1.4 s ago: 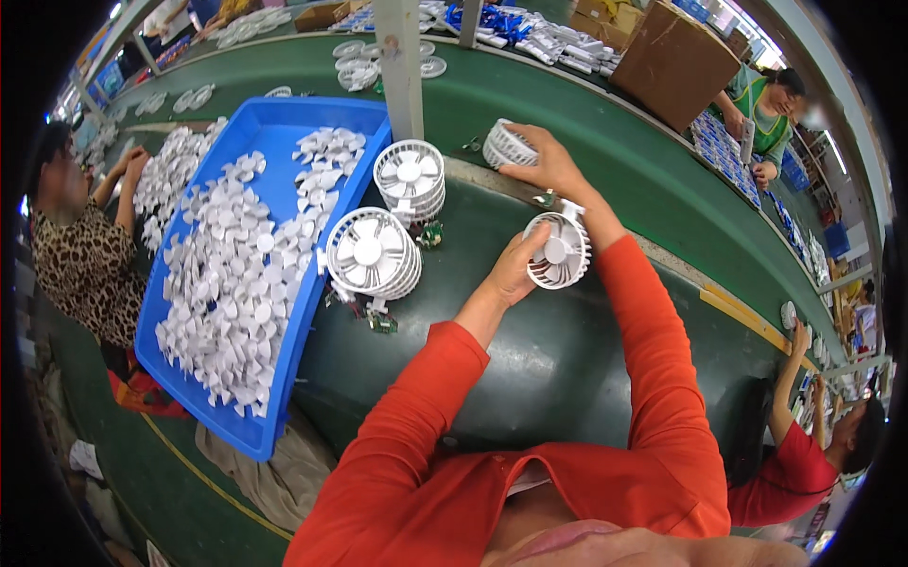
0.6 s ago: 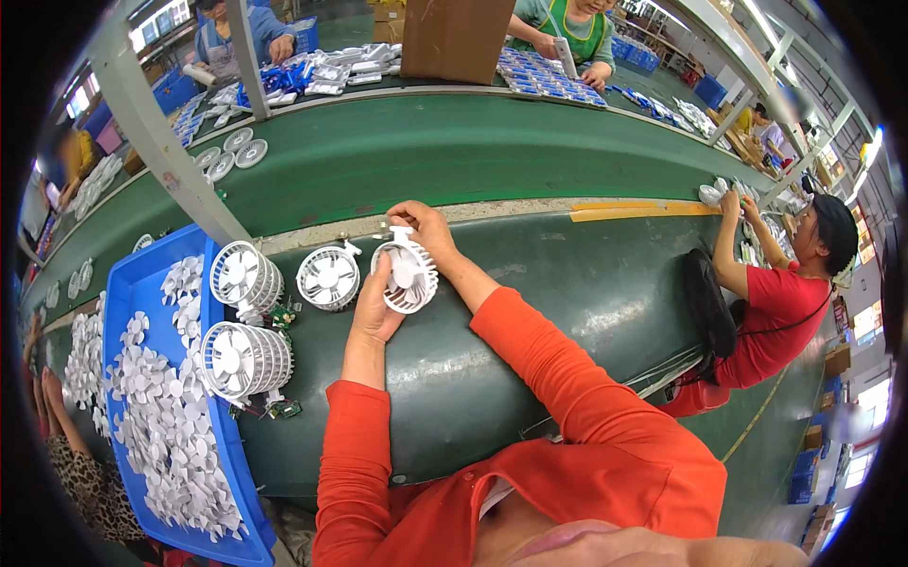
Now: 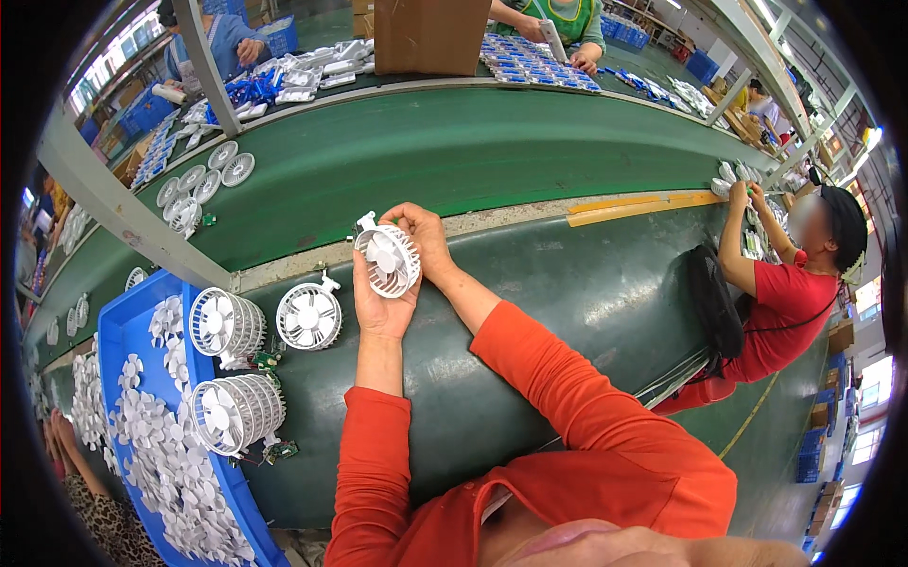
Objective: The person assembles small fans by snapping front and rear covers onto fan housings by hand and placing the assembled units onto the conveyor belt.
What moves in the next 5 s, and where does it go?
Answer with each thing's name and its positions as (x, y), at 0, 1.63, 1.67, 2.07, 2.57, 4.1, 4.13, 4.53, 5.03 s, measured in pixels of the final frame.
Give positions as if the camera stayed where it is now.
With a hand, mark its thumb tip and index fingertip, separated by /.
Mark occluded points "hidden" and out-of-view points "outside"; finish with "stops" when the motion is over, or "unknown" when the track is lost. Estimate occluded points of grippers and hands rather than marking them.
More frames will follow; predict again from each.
white fan housing with blades: (387, 259) (343, 254) (343, 254) (349, 255) (371, 243) (358, 245) (359, 241) (362, 239) (563, 147)
left hand: (349, 253)/(382, 233) (308, 252)/(334, 230) (308, 252)/(333, 230) (314, 253)/(340, 232) (322, 245)/(355, 216) (327, 235)/(350, 215) (331, 234)/(350, 215) (363, 234)/(335, 220) (364, 233)/(343, 212)
right hand: (385, 227)/(382, 223) (376, 235)/(380, 231) (375, 235)/(380, 231) (379, 236)/(382, 233) (387, 216)/(383, 210) (369, 266)/(354, 213) (372, 262)/(355, 213) (371, 221)/(355, 209) (364, 148)/(351, 127)

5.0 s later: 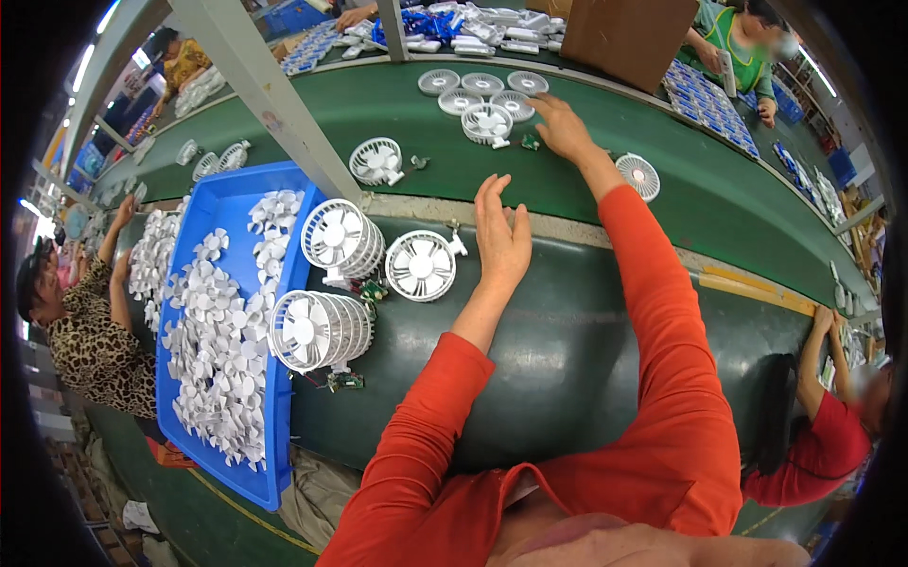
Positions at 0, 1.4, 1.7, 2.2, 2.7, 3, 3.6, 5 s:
white fan housing with blades: (487, 125) (554, 204) (553, 210) (591, 200) (661, 208) (678, 177) (756, 242) (756, 242)
white fan housing with blades: (376, 162) (376, 162) (376, 162) (376, 162) (376, 162) (376, 162) (521, 189) (522, 164)
round white fan grille cover: (512, 105) (615, 196) (580, 215) (626, 200) (693, 208) (691, 176) (759, 243) (759, 243)
round white fan grille cover: (438, 82) (438, 82) (438, 82) (438, 82) (438, 82) (438, 82) (438, 82) (574, 123)
round white fan grille cover: (482, 84) (482, 84) (482, 84) (482, 84) (482, 84) (482, 84) (588, 104) (581, 278)
round white fan grille cover: (460, 101) (460, 101) (460, 101) (460, 101) (460, 101) (460, 101) (572, 122) (538, 326)
left hand: (519, 209)/(505, 180) (504, 174)/(524, 175) (493, 174)/(517, 171) (501, 175)/(511, 165) (549, 202)/(528, 171) (531, 194)/(524, 162) (499, 177)/(495, 173) (496, 159)/(492, 143)
right hand: (537, 124)/(530, 100) (563, 176)/(558, 151) (529, 208)/(523, 172) (533, 213)/(527, 161) (550, 191)/(521, 167) (607, 163)/(620, 143) (572, 121)/(583, 108) (573, 140)/(583, 136)

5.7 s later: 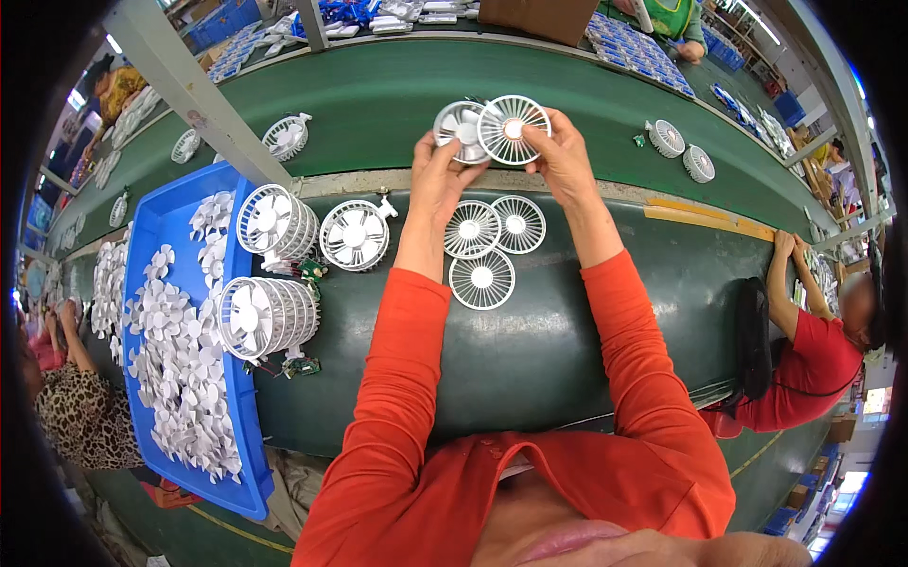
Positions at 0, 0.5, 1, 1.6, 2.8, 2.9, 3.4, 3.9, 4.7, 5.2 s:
white fan housing with blades: (464, 132) (465, 154) (465, 143) (467, 142) (698, 153) stops
white fan housing with blades: (285, 137) (285, 137) (285, 137) (285, 137) (386, 125) (398, 129) (471, 147) (463, 171) (494, 151) (499, 160)
round white fan grille cover: (514, 129) (473, 148) (473, 143) (476, 142) (701, 150) stops
round white fan grille cover: (471, 228) (471, 228) (471, 228) (471, 228) (462, 238) (458, 233) (511, 140) (470, 169) (500, 150) (507, 159)
left hand: (455, 140)/(444, 129) (430, 132)/(468, 125) (443, 132)/(430, 101) (451, 135)/(420, 94) (376, 124)/(365, 114) (375, 123)/(371, 116) (442, 128)/(453, 129) (420, 141)/(453, 136) (462, 147)/(443, 117) (449, 154)/(430, 127)
right hand: (522, 126)/(523, 116) (480, 157)/(482, 114) (470, 162)/(473, 117) (479, 151)/(469, 130) (467, 273)/(438, 229) (461, 264)/(437, 226) (504, 136)/(501, 121) (459, 191)/(459, 139) (479, 171)/(474, 124) (491, 175)/(462, 130)

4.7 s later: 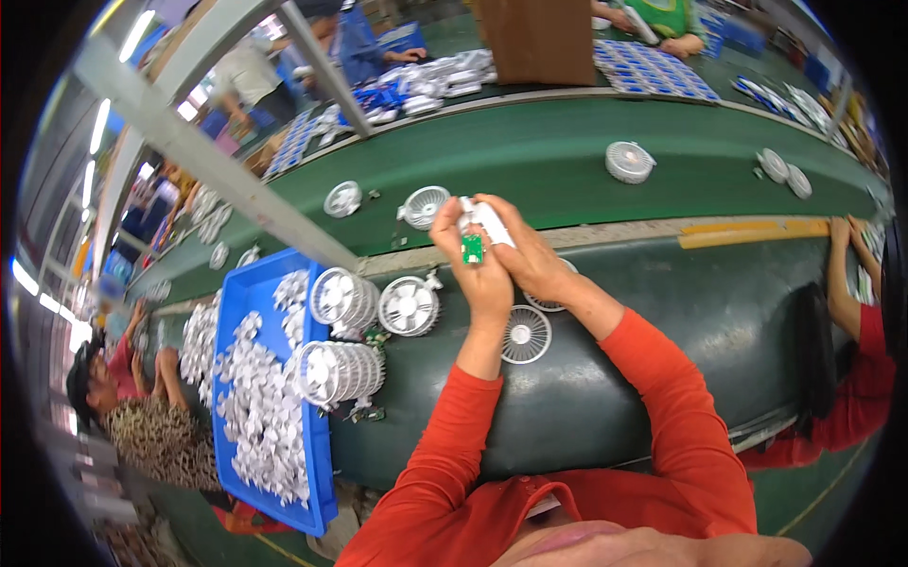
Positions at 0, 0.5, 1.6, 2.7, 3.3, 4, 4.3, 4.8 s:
white fan housing with blades: (485, 230) (504, 236) (672, 164) stops
empty white fan housing: (426, 207) (426, 207) (488, 201) (390, 199) (219, 345) hidden hidden hidden
white fan housing with blades: (342, 200) (342, 200) (342, 200) (342, 200) (342, 200) (342, 200) (342, 200) (489, 189)
round white fan grille cover: (494, 227) (517, 234) (693, 177) stops
round white fan grille cover: (550, 288) (550, 288) (550, 288) (550, 288) (550, 288) (542, 272) (547, 268) (562, 234)
left hand: (471, 226)/(451, 203) (461, 235)/(443, 213) (464, 204)/(462, 195) (366, 190)/(361, 194) (209, 352)/(215, 352) (341, 184)/(342, 190) (422, 167)/(435, 143) (456, 180)/(445, 178)
right hand: (490, 244)/(483, 201) (495, 248)/(475, 208) (562, 314)/(546, 279) (559, 309)/(549, 275) (560, 302)/(549, 268) (558, 285)/(548, 266) (542, 286)/(540, 268) (553, 242)/(553, 235)

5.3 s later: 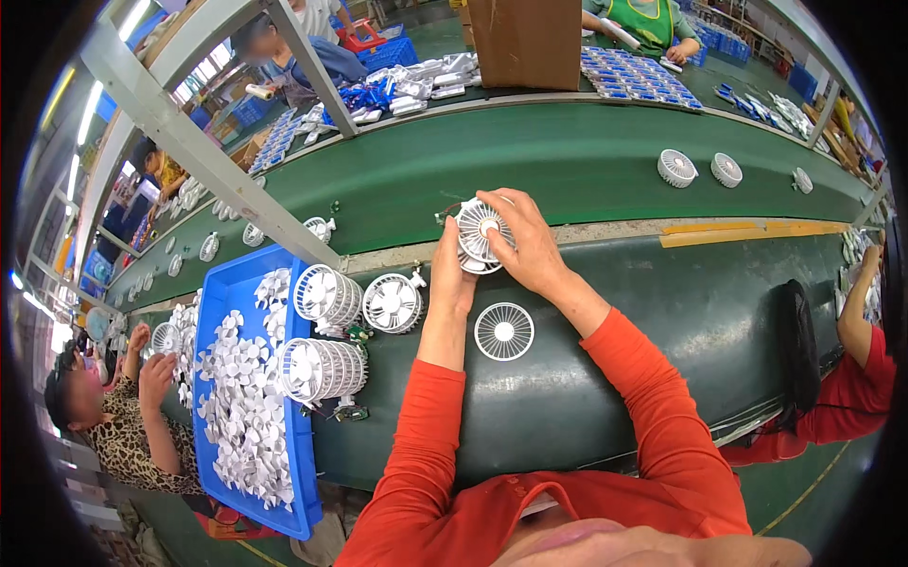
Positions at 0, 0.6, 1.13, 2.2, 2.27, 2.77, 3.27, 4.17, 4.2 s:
white fan housing with blades: (477, 244) (473, 231) (476, 231) (514, 226) stops
white fan housing with blades: (316, 231) (316, 231) (316, 231) (432, 251) (435, 244) (475, 252) (470, 246) (549, 179) (549, 179)
white fan housing with blades: hidden hidden hidden (335, 243) (335, 243) (335, 243) (335, 243) (435, 206) (435, 205)
round white fan grille cover: (485, 228) (484, 235) (487, 225) (513, 223) stops
round white fan grille cover: (504, 332) (504, 332) (504, 332) (493, 260) (485, 244) (476, 251) (476, 241) (549, 175) (549, 175)
left hand: (444, 219)/(469, 211) (439, 227)/(452, 213) (482, 225)/(450, 197) (401, 243)/(398, 236) (402, 236)/(408, 231) (429, 226)/(466, 216) (447, 246)/(449, 228) (459, 220)/(423, 180) (458, 221)/(424, 181)
right hand: (494, 233)/(484, 196) (488, 274)/(483, 208) (495, 212)/(493, 192) (492, 265)/(485, 251) (484, 249)/(479, 229) (476, 253)/(452, 223) (476, 261)/(456, 219) (506, 236)/(501, 214) (504, 240)/(498, 218)

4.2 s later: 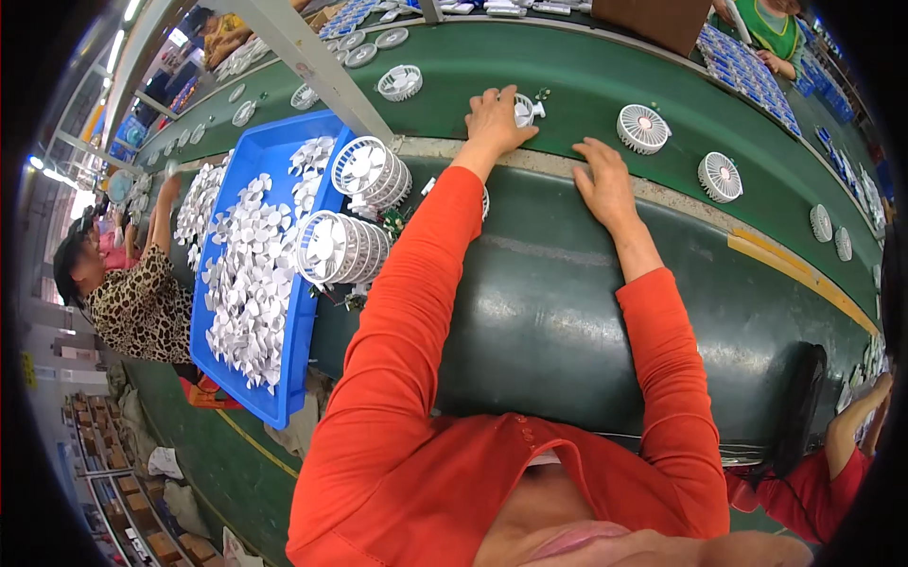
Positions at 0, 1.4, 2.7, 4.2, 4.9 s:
white fan housing with blades: (482, 203) (363, 149) (365, 157) stops
white fan housing with blades: (518, 111) (357, 130) (357, 141) stops
left hand: (533, 136)/(509, 85) (373, 121)/(352, 97) (375, 153)/(350, 117) (551, 237)/(555, 225) (548, 199)/(548, 192)
right hand: (576, 170)/(577, 147) (586, 158)/(585, 145) (587, 155)/(584, 148) (601, 158)/(602, 151) (580, 131)/(597, 91)

